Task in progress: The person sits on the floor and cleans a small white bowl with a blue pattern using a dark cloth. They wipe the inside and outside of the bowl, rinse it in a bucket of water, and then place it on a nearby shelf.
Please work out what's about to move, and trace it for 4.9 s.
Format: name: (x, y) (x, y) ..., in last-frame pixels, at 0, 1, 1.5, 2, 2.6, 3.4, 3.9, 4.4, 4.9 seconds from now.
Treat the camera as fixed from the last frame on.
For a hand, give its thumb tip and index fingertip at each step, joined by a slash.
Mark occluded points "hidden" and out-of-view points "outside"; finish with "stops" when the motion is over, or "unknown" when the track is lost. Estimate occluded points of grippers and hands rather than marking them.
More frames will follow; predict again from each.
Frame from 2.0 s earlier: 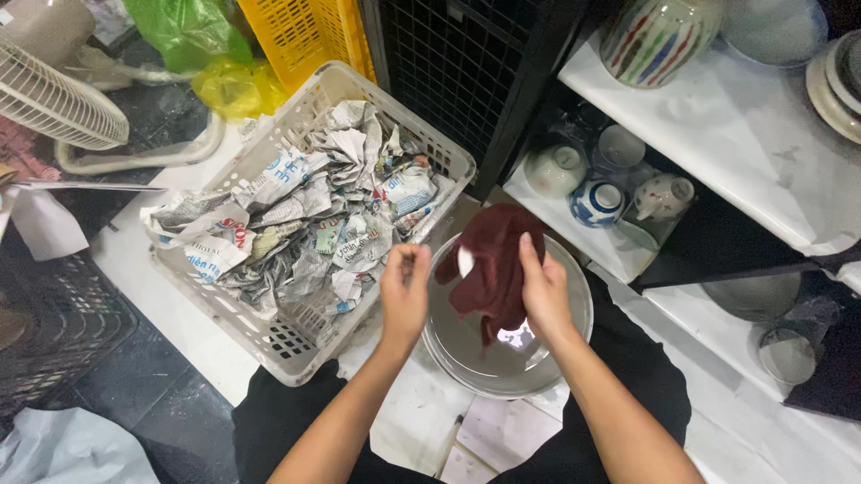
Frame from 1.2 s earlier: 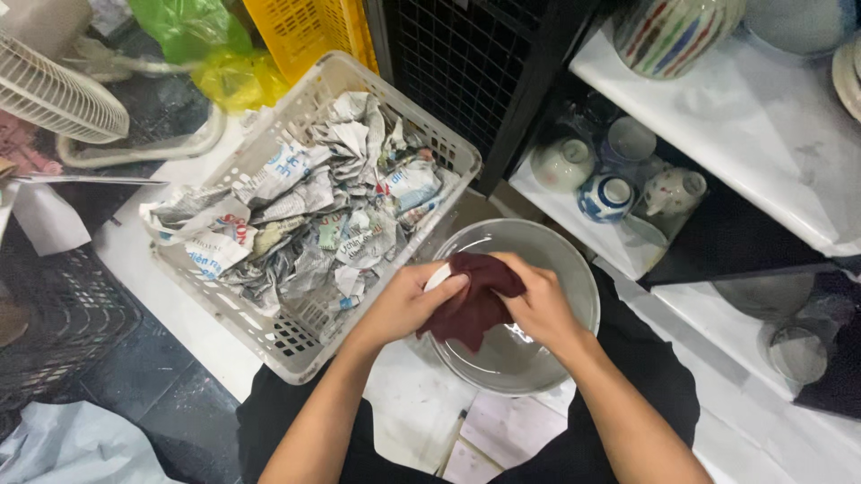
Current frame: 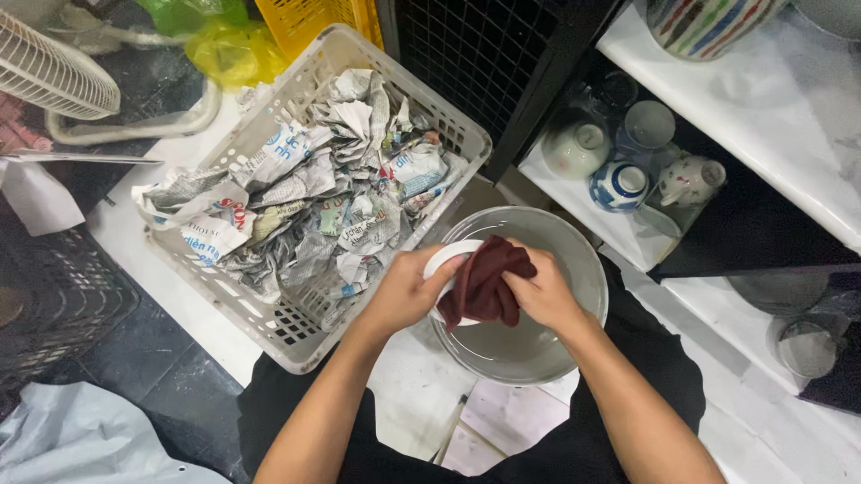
small white bowl with blue pattern: (464, 281) (473, 305) (444, 261) (470, 260) (454, 272) (447, 272) (466, 284) (511, 229) (481, 243)
dark maroon cloth: (487, 281) (485, 290) (469, 267) (483, 263) (470, 273) (465, 273) (468, 289) (515, 244) (483, 246)
left hand: (460, 262)/(466, 256) (454, 294)/(469, 281) (430, 245)/(439, 248) (419, 240)/(452, 233) (428, 232)/(469, 214) (415, 224)/(465, 213) (450, 249)/(493, 232) (422, 261)/(424, 294) (453, 255)/(438, 212)
right hand: (503, 271)/(494, 257) (491, 283)/(492, 270) (479, 278)/(476, 254) (495, 258)/(493, 250) (459, 296)/(474, 241) (469, 277)/(466, 253) (473, 279)/(479, 252) (537, 232)/(537, 222) (503, 257)/(511, 235)

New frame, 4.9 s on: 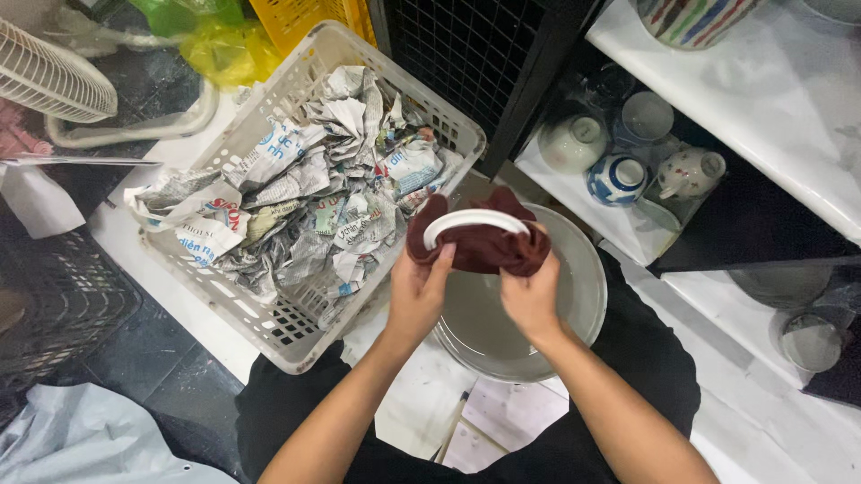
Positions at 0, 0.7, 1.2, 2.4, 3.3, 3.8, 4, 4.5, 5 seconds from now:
small white bowl with blue pattern: (478, 237) (464, 271) (482, 284) (473, 252) (467, 240) (466, 235) (465, 241) (474, 256) (454, 251)
dark maroon cloth: (480, 239) (473, 264) (497, 280) (491, 260) (486, 247) (478, 241) (483, 245) (489, 254) (466, 253)
left hand: (450, 249)/(434, 206) (445, 287)/(437, 272) (454, 294)/(456, 282) (456, 257)/(468, 277) (454, 252)/(438, 217) (435, 247)/(438, 216) (437, 250)/(446, 215) (464, 263)/(469, 232) (447, 245)/(432, 225)
right hand: (500, 250)/(508, 228) (509, 288)/(486, 251) (489, 296)/(512, 263) (504, 259)/(501, 247) (503, 264)/(519, 219) (494, 264)/(500, 220) (499, 282)/(511, 202) (494, 260)/(509, 242) (483, 275)/(487, 234)

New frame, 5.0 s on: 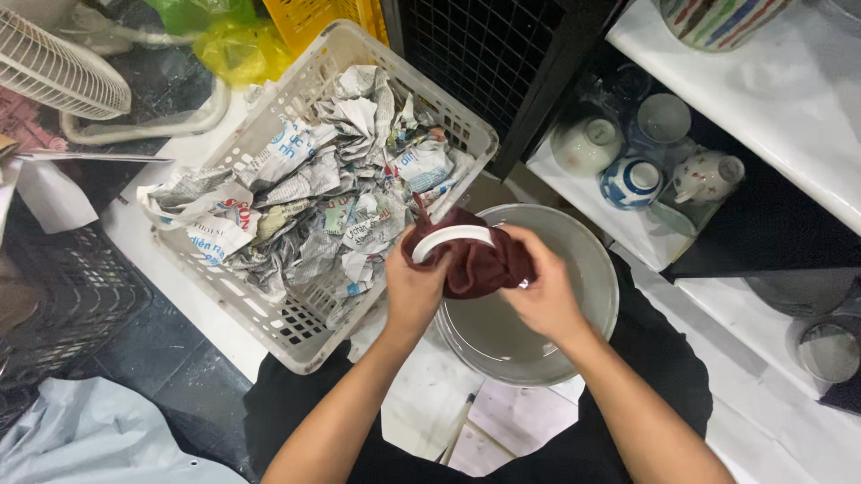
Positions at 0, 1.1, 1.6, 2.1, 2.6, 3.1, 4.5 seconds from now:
small white bowl with blue pattern: (461, 253) (477, 267) (466, 255) (467, 274) (474, 259) (471, 276) (470, 252)
dark maroon cloth: (474, 255) (479, 277) (477, 263) (468, 286) (489, 269) (469, 290) (476, 263)
left hand: (455, 247)/(439, 227) (460, 268)/(462, 249) (438, 258)/(438, 243) (452, 277)/(455, 256) (453, 264)/(450, 251) (454, 278)/(458, 265) (448, 248)/(447, 233)
right hand: (491, 278)/(495, 236) (514, 282)/(501, 242) (502, 269)/(495, 236) (497, 284)/(488, 259) (509, 264)/(507, 240) (506, 291)/(490, 256) (502, 262)/(498, 232)

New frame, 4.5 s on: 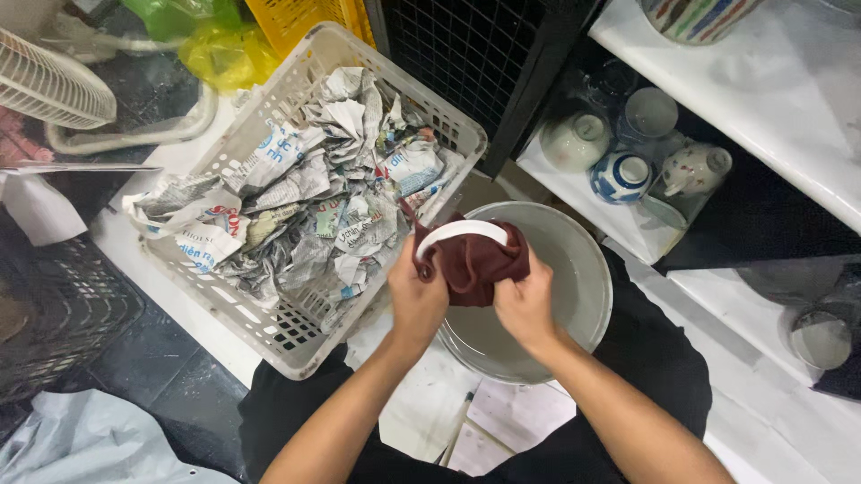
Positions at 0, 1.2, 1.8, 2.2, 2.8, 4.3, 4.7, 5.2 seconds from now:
small white bowl with blue pattern: (464, 251) (448, 238) (455, 246) (472, 262) (456, 260) (461, 260) (449, 258) (466, 275)
dark maroon cloth: (471, 262) (486, 262) (516, 262) (481, 242) (469, 279) (466, 284) (495, 255) (491, 252)
left hand: (443, 249)/(440, 233) (413, 229)/(465, 228) (397, 223)/(452, 198) (419, 236)/(469, 213) (405, 232)/(452, 210) (424, 233)/(461, 211) (408, 229)/(451, 211) (444, 242)/(474, 218)
right hand: (496, 261)/(492, 231) (513, 243)/(517, 213) (521, 253)/(524, 232) (477, 261)/(473, 235) (465, 299)/(460, 282) (453, 292)/(448, 277) (483, 248)/(491, 233) (479, 249)/(483, 231)

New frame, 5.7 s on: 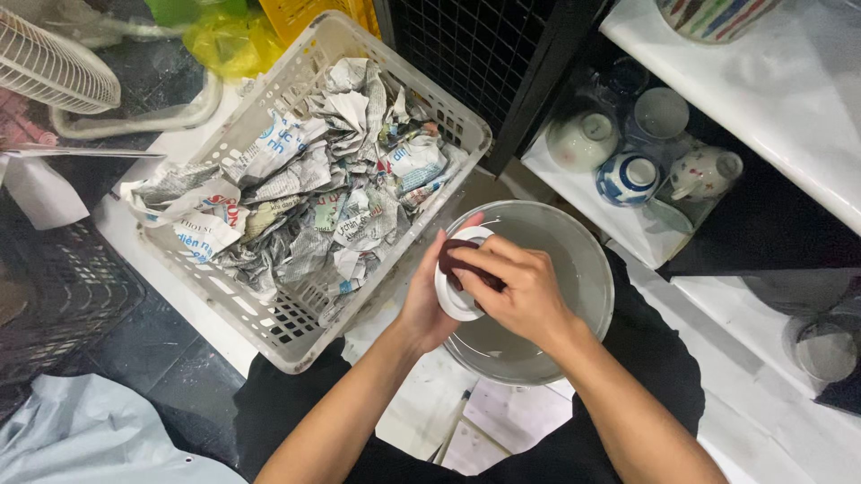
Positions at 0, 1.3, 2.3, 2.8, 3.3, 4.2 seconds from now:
small white bowl with blue pattern: (468, 273) (411, 239) (441, 265) (456, 281) (460, 280) (449, 262)
dark maroon cloth: (468, 265) (463, 275) (493, 245) (488, 250) (465, 276) (492, 280)
left hand: (440, 230)/(480, 214) (367, 207)/(413, 180) (410, 221)/(460, 209) (443, 229)/(485, 243) (429, 227)/(486, 226) (436, 235)/(435, 217)
right hand: (459, 273)/(454, 252) (454, 295)/(447, 281) (488, 245)/(486, 228) (477, 253)/(477, 233) (443, 291)/(434, 274) (506, 247)/(497, 228)

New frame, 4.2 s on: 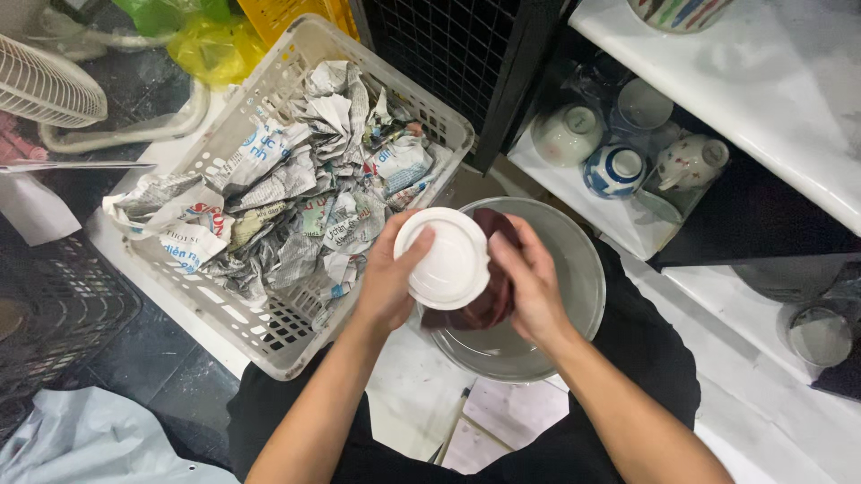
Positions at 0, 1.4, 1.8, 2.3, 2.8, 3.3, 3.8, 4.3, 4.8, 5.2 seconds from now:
small white bowl with blue pattern: (441, 258) (460, 275) (455, 271) (447, 265) (420, 252) (423, 251) (424, 249) (439, 258) (460, 275) (472, 273)
dark maroon cloth: (484, 276) (466, 232) (480, 228) (479, 231) (464, 254) (462, 265) (447, 264) (461, 248) (482, 238) (527, 225)
left hand: (427, 231)/(427, 213) (411, 217)/(486, 213) (411, 216)/(480, 217) (407, 215)/(468, 199) (372, 207)/(431, 183) (371, 210)/(430, 186) (370, 209)/(433, 184) (394, 219)/(452, 195) (433, 234)/(478, 224) (435, 231)/(489, 217)
right hand: (496, 241)/(488, 222) (457, 249)/(456, 227) (472, 241)/(475, 225) (471, 246)/(471, 227) (455, 278)/(451, 258) (455, 286)/(448, 271) (446, 285)/(432, 272) (453, 266)/(445, 249) (468, 244)/(465, 229) (511, 225)/(517, 208)

